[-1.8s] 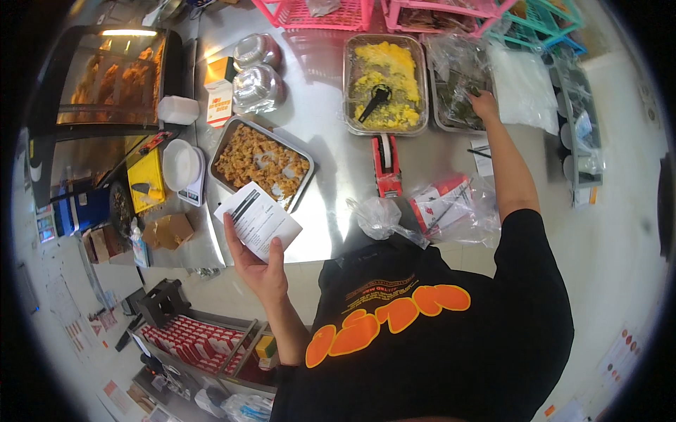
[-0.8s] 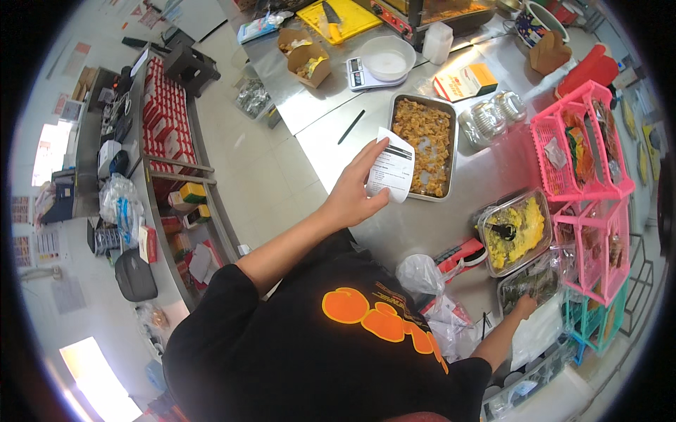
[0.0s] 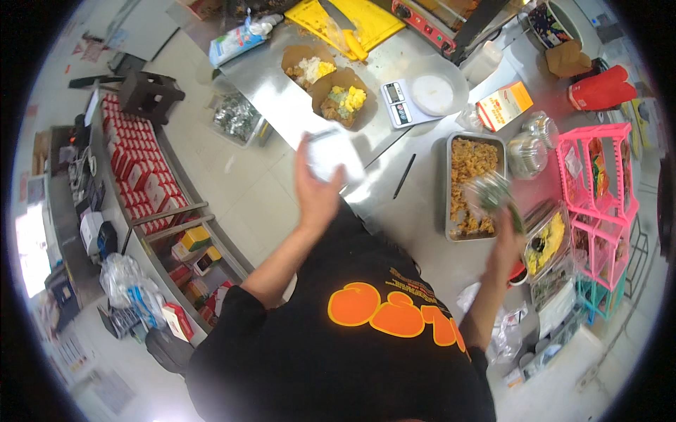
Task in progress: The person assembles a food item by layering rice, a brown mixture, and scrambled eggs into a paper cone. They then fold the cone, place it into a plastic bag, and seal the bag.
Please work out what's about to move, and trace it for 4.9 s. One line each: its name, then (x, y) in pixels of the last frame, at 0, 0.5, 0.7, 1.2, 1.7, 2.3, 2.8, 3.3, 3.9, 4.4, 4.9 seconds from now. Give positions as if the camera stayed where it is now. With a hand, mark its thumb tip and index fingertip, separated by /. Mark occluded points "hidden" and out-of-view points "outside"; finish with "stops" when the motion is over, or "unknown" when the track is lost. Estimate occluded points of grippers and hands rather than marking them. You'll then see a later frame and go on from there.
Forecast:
white printed order receipt: (334, 156) (325, 136) (324, 141) (252, 93) (237, 74) (244, 56) (256, 53) (272, 56) (487, 121) (508, 177) (518, 212)
plastic packet of green leaves: (487, 194) (349, 114) (352, 114) (352, 114) (352, 114) (352, 114) (352, 114) (352, 114) hidden hidden hidden
plastic packet of green leaves: (509, 210) (375, 108) (367, 120) (383, 95) (318, 69) (318, 69) hidden hidden hidden hidden hidden
left hand: (339, 166)/(305, 135) (329, 112)/(328, 114) (332, 116)/(328, 119) (254, 101)/(247, 80) (244, 94)/(227, 59) (249, 79)/(232, 38) (261, 75)/(245, 32) (274, 82)/(262, 25) (454, 129)/(492, 74) (519, 210)/(537, 176) (515, 224)/(521, 192)
right hand: (503, 212)/(506, 203) (358, 108)/(360, 102) (353, 117)/(354, 115) (370, 98)/(373, 96) (350, 82)/(368, 78) (378, 131)/(384, 133) (375, 142)/(379, 144) (378, 162)/(386, 158) outside (561, 189)/(560, 171) (593, 223)/(594, 227)

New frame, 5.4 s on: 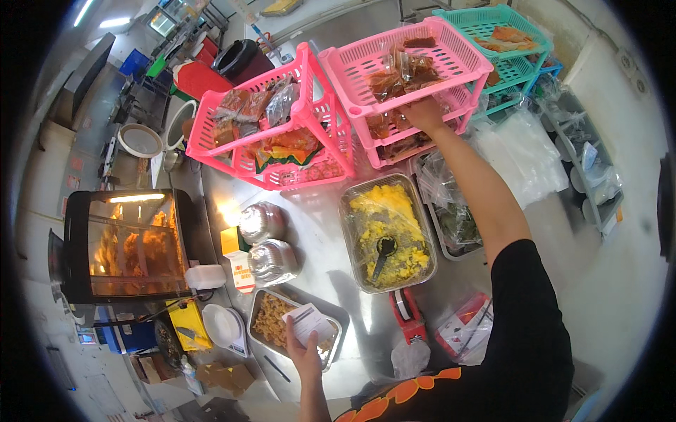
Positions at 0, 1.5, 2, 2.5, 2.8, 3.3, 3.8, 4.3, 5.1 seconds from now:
white printed order receipt: (308, 324) (295, 354) (299, 354) (258, 398) outside outside stops
plastic packet of red-brown sauce: hidden hidden (348, 66) (261, 383) (243, 406) (242, 390) (233, 381) (221, 386) (219, 389)
plastic packet of red-brown sauce: hidden hidden (323, 81) (234, 421) outside (235, 406) stops
left hand: (314, 335)/(290, 316) (304, 364)/(276, 350) (308, 364)/(280, 350) (271, 404)/(240, 392) outside/(205, 417) outside/(190, 420) stops
right hand: (401, 103)/(406, 99) (382, 72)/(383, 71) (364, 48)/(360, 44) (293, 333)/(279, 323) (254, 380)/(248, 376) (248, 374)/(249, 371) (238, 361)/(243, 363) (225, 367)/(230, 366) (219, 366)/(224, 367)

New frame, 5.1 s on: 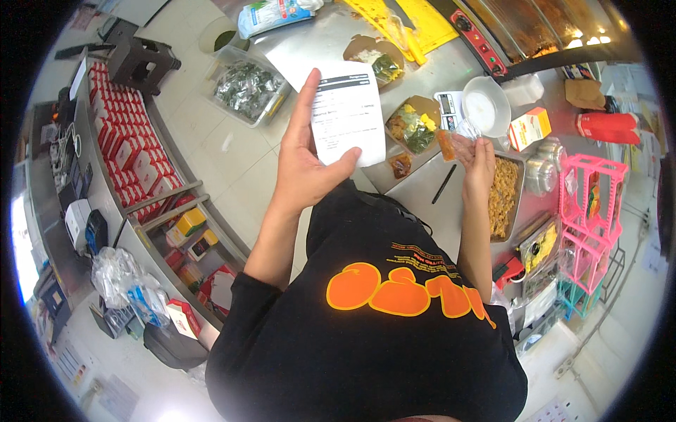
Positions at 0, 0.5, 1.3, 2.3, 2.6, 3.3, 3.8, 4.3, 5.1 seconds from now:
white printed order receipt: (348, 114) (330, 119) (294, 115) (348, 114) (359, 132) (381, 132) (383, 144) (425, 187) (442, 188)
plastic packet of red-brown sauce: (454, 145) (454, 141) (421, 92) (366, 59) stops
plastic packet of red-brown sauce: (399, 165) (399, 165) (399, 165) (401, 166) (408, 174) (433, 141) (448, 138) (403, 119) (403, 119)
black pen: (444, 184) (444, 184) (444, 184) (444, 184) (444, 184) (444, 184) (444, 184) (444, 184) (426, 219)
left hand: (356, 149)/(315, 69) (358, 152)/(315, 75) (338, 146)/(292, 79) (347, 136)/(324, 90) (355, 151)/(338, 109) (372, 161)/(358, 100) (371, 172)/(362, 104) (399, 201)/(419, 167) (407, 201)/(427, 174)
right hand: (481, 139)/(472, 140) (482, 135)/(474, 135) (447, 78)/(438, 82) (402, 167)/(411, 164) (408, 181)/(418, 180) (438, 144)/(438, 139) (454, 139)/(455, 135) (446, 195)/(458, 193) (417, 210)/(422, 204)

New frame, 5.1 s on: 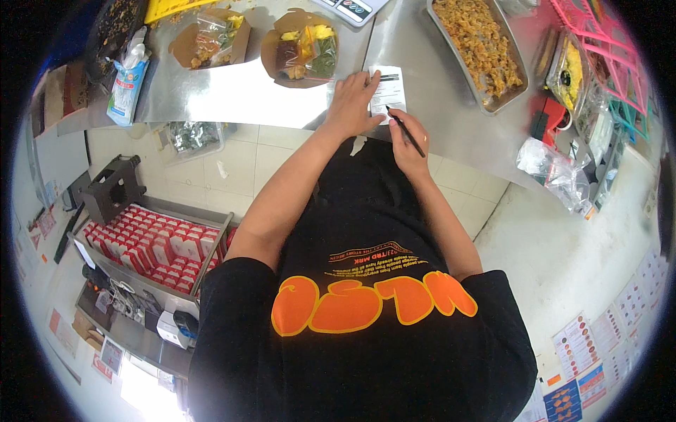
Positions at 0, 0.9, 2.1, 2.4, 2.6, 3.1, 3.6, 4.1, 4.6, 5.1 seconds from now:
black pen: (406, 131) (399, 135) (397, 90) stops
brown paper food box: (301, 50) (301, 50) (301, 50) (298, 53) (298, 47) (302, 41) (313, 66) (322, 80) stops
left hand: (380, 116)/(378, 75) (377, 121)/(377, 73) (288, 90)/(266, 82) (296, 78)/(279, 53) (303, 84)/(294, 59) (295, 58)/(292, 53) (300, 66)/(291, 55) (327, 91)/(296, 62) (338, 95)/(302, 63) (334, 91)/(306, 62)
right hand: (394, 121)/(396, 110) (395, 125)/(391, 115) (384, 90)/(391, 70) (318, 86)/(322, 49) (318, 85)/(312, 57) (318, 56)/(324, 22) (332, 85)/(319, 62) (325, 81)/(323, 70) (328, 80)/(325, 78) (327, 77)/(326, 68)

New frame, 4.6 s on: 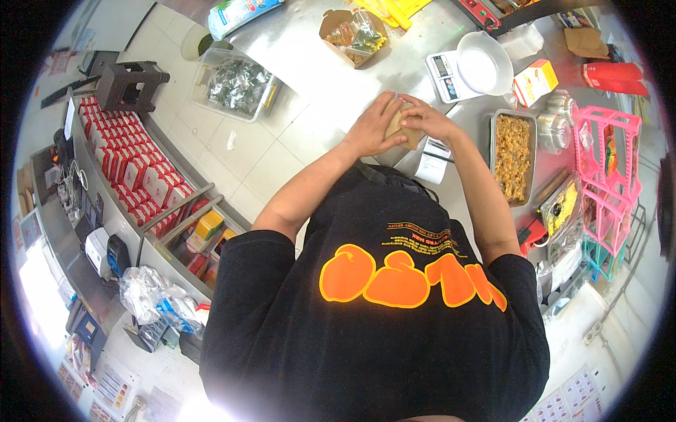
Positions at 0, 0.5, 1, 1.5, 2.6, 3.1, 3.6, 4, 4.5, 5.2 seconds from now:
left hand: (406, 139)/(398, 101) (405, 135)/(401, 102) (397, 113)/(399, 97) (396, 114)/(398, 98) (359, 73)/(336, 52) (343, 53)/(346, 44) (346, 48)/(346, 42) (343, 55)/(346, 47) (346, 50)/(347, 43) (345, 37)/(352, 31)
right hand: (403, 125)/(399, 122) (404, 122)/(406, 116) (409, 116)/(416, 99) (410, 110)/(414, 95) (389, 57)/(402, 31) (363, 63)/(369, 52) (363, 51)/(376, 34) (347, 54)/(363, 36) (355, 57)/(367, 39) (380, 46)/(389, 47)

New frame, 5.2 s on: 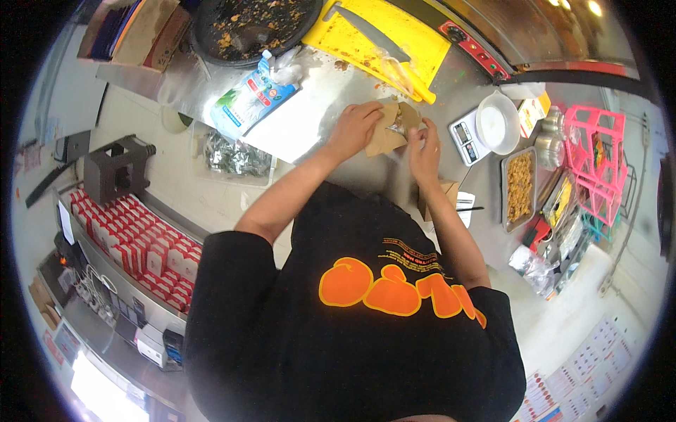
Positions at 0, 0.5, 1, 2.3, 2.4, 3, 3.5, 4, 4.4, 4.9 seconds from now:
brown paper food box: (393, 128) (394, 129) (391, 126) (382, 130) (381, 131) (379, 133) stops
left hand: (375, 124)/(381, 116) (382, 129)/(381, 115) (383, 128)/(381, 108) (377, 121)/(378, 100) (375, 119)/(369, 97) (374, 115)/(369, 99) (382, 119)/(384, 114) stops
right hand: (411, 131)/(416, 126) (405, 128)/(411, 111) (392, 139)/(395, 114) (386, 122)/(396, 103) (387, 122)/(401, 102) (387, 124)/(400, 108) (387, 132)/(391, 127) (384, 135)/(389, 129) (383, 136)/(386, 122) (388, 124)/(389, 121)

